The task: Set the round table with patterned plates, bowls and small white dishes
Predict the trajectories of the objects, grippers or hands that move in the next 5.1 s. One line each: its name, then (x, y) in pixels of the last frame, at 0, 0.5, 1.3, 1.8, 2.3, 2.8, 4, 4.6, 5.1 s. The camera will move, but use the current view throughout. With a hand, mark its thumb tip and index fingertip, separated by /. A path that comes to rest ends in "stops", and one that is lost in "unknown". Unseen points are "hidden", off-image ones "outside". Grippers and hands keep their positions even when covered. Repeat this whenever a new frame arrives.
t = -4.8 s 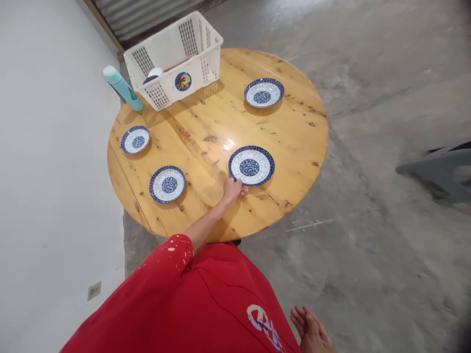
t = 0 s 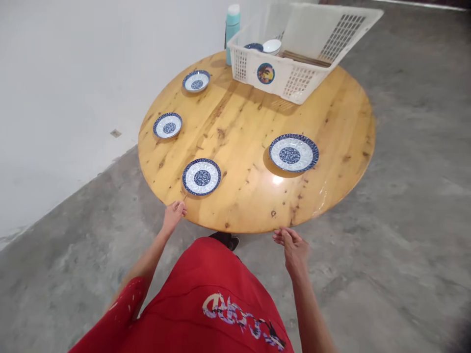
left hand: (186, 200)/(186, 207) (191, 190)/(192, 199) (202, 194)/(207, 198) (205, 197)/(209, 199) (207, 190)/(214, 201) unknown
right hand: (281, 228)/(280, 229) (297, 203)/(297, 206) (301, 173)/(302, 177) (300, 173)/(302, 177) (307, 168)/(302, 177) (323, 182)/(309, 189) outside/(438, 216) outside/(467, 211) unknown

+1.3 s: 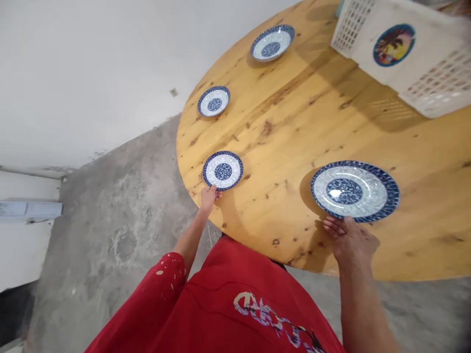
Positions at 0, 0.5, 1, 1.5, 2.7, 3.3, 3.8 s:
right hand: (343, 215)/(342, 220) (341, 215)/(342, 220) (353, 215)/(340, 221) (359, 244)/(339, 238) outside outside unknown

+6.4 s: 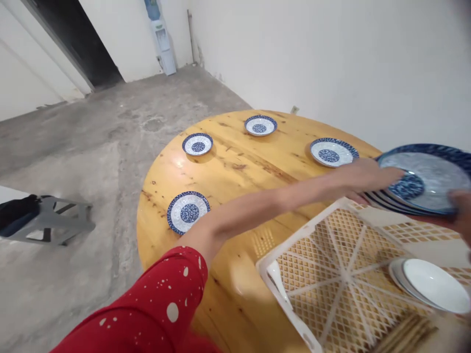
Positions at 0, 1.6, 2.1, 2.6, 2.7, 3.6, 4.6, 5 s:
stack of blue patterned bowls: (419, 182) (252, 157) (247, 164) stops
blue patterned bowl: hidden hidden hidden (229, 173) (211, 195) (198, 214) (196, 213) (193, 213)
left hand: (400, 173)/(390, 185) (247, 150)/(246, 157) unknown

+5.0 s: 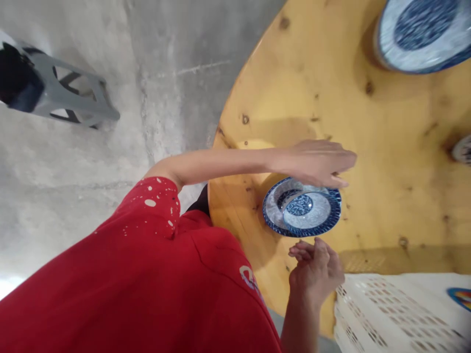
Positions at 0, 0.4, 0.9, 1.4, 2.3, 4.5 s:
left hand: (347, 168)/(331, 169) (211, 127)/(212, 136) (165, 202)/(168, 205) (156, 191)/(158, 194) (145, 24)/(154, 44) outside
right hand: (316, 238)/(315, 243) (287, 257)/(286, 254) (225, 268)/(228, 261) (216, 257)/(220, 250) (181, 119)/(192, 134) outside

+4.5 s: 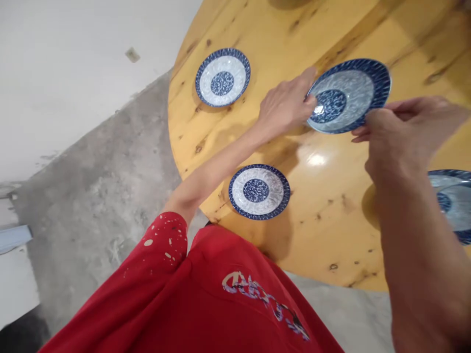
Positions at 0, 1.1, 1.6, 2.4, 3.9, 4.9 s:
blue patterned bowl: (346, 97) (264, 196) (262, 196) (259, 197) (257, 192) (257, 192)
left hand: (303, 101)/(307, 101) (248, 185)/(251, 186) (243, 186)/(253, 188) (241, 188)/(245, 192) (255, 158)/(243, 160) (194, 230)/(196, 230)
right hand: (364, 119)/(358, 117) (274, 214)/(287, 211) (272, 215)/(286, 214) (273, 215)/(286, 215) (285, 227)/(291, 225) (250, 282)/(255, 275)

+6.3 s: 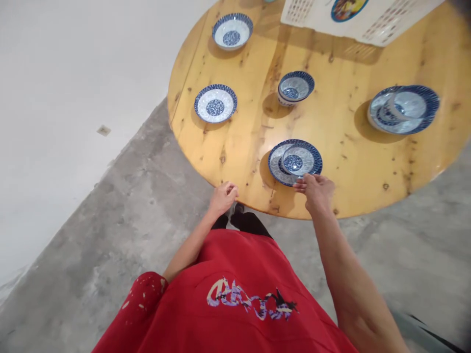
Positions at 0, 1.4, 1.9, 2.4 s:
blue patterned bowl: hidden hidden (298, 86) (283, 76)
left hand: (235, 189)/(236, 192) (273, 93)/(269, 99) (281, 87)/(278, 92) (265, 74)/(265, 83)
right hand: (305, 176)/(306, 177) (323, 96)/(320, 95) unknown

